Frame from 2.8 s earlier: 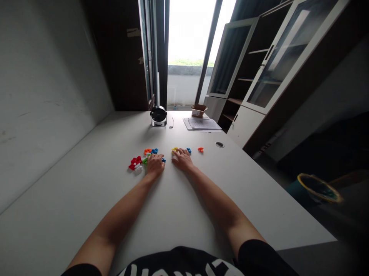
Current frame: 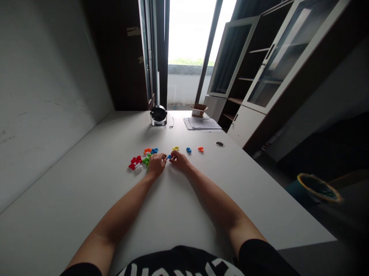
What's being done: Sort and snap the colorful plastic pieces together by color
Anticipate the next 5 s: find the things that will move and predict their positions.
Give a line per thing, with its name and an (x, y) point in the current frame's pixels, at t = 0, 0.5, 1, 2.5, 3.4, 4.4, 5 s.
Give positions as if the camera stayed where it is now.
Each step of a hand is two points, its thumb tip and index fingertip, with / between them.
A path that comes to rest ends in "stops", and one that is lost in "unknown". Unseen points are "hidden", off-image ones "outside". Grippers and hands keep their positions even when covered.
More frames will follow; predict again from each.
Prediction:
blue plastic snap piece: (169, 157) (168, 158) (168, 157) (171, 160) (176, 158) (173, 157) (183, 144)
right hand: (171, 161)/(172, 158) (170, 158)/(170, 156) (171, 157)/(169, 156) (176, 161)/(171, 158) (175, 158)/(177, 155) (176, 158)/(175, 159) (185, 149)/(183, 148)

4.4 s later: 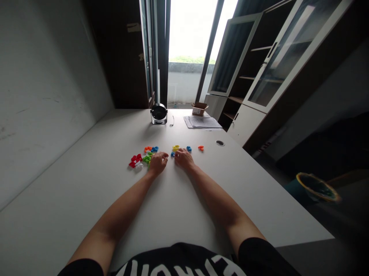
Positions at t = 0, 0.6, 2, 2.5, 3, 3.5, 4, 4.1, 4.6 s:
blue plastic snap piece: (173, 155) (184, 142) (190, 147) stops
blue plastic snap piece: (156, 149) (156, 149) (156, 149) (156, 149) (162, 153) (167, 157) (171, 158) stops
left hand: (166, 158)/(169, 157) (166, 158)/(169, 158) (166, 158)/(168, 158) (160, 157)/(160, 154) (162, 157)/(163, 152) (165, 159)/(168, 156) (166, 160)/(169, 154) (166, 159)/(169, 155) (167, 160)/(169, 157)
right hand: (177, 156)/(175, 157) (185, 147)/(184, 146) (190, 150)/(190, 147) (189, 149)/(189, 146) (183, 150)/(181, 150) (176, 155)/(175, 156) (170, 160)/(173, 158) stops

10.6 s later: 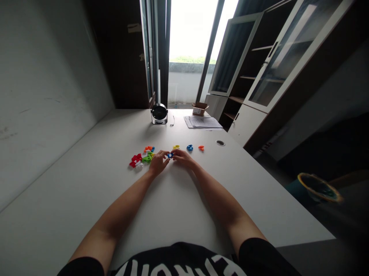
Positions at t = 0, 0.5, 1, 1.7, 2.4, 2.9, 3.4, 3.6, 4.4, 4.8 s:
blue plastic snap piece: (170, 156) (172, 156) (171, 156) (171, 156) (171, 155) (171, 156) (171, 157) (176, 155) (194, 148) (194, 148)

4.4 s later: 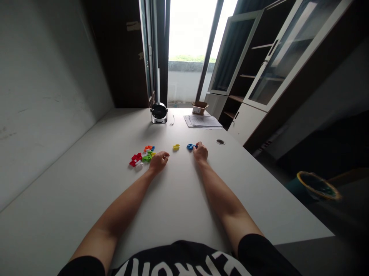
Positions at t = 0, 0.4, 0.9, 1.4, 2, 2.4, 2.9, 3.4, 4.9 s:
blue plastic snap piece: (153, 148) (153, 148) (153, 148) (153, 148) (153, 148) (153, 148) (153, 148) (153, 148) (168, 158)
right hand: (195, 147)/(196, 146) (194, 148)/(195, 147) (193, 148)/(194, 146) (194, 149)/(193, 147) (190, 150)/(187, 148) (188, 150)/(186, 149) (186, 150)/(186, 148) (185, 150)/(185, 148) (176, 156)/(173, 157)

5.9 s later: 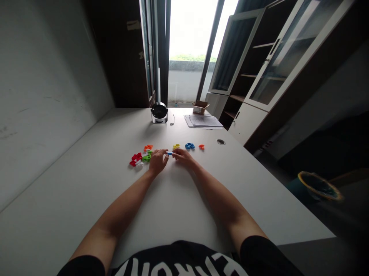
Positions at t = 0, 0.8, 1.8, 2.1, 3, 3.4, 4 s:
blue plastic snap piece: (170, 153) (170, 153) (171, 154) (171, 154) (171, 154) (192, 142) (192, 145)
right hand: (172, 155)/(172, 155) (172, 155)/(171, 153) (172, 155)/(171, 154) (173, 156)/(171, 154) (173, 154)/(173, 154) (193, 144)/(194, 144) (192, 146)/(194, 146)

